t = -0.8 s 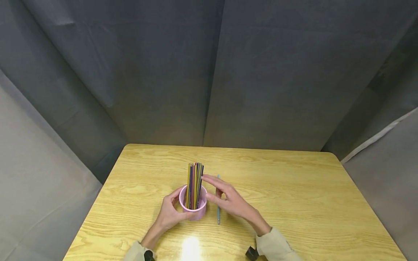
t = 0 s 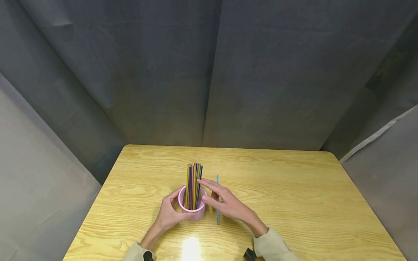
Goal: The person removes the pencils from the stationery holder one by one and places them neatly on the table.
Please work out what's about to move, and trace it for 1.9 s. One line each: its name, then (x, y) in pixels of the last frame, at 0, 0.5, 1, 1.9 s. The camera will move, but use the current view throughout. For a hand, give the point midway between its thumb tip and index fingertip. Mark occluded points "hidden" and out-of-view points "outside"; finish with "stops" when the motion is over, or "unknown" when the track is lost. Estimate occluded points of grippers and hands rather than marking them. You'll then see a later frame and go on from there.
dark blue pencil: (199, 188) (202, 186) (204, 185) (215, 176)
right hand: (208, 188) (210, 185) (213, 183) (226, 170)

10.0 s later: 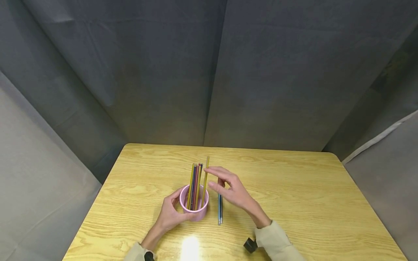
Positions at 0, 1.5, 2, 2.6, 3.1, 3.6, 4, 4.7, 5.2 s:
yellow pencil: (206, 181) (223, 177) (227, 184) (229, 191) (227, 194) (227, 197) (226, 198) (227, 197) (223, 198)
right hand: (214, 176) (228, 169) (232, 174) (232, 180) (232, 183) stops

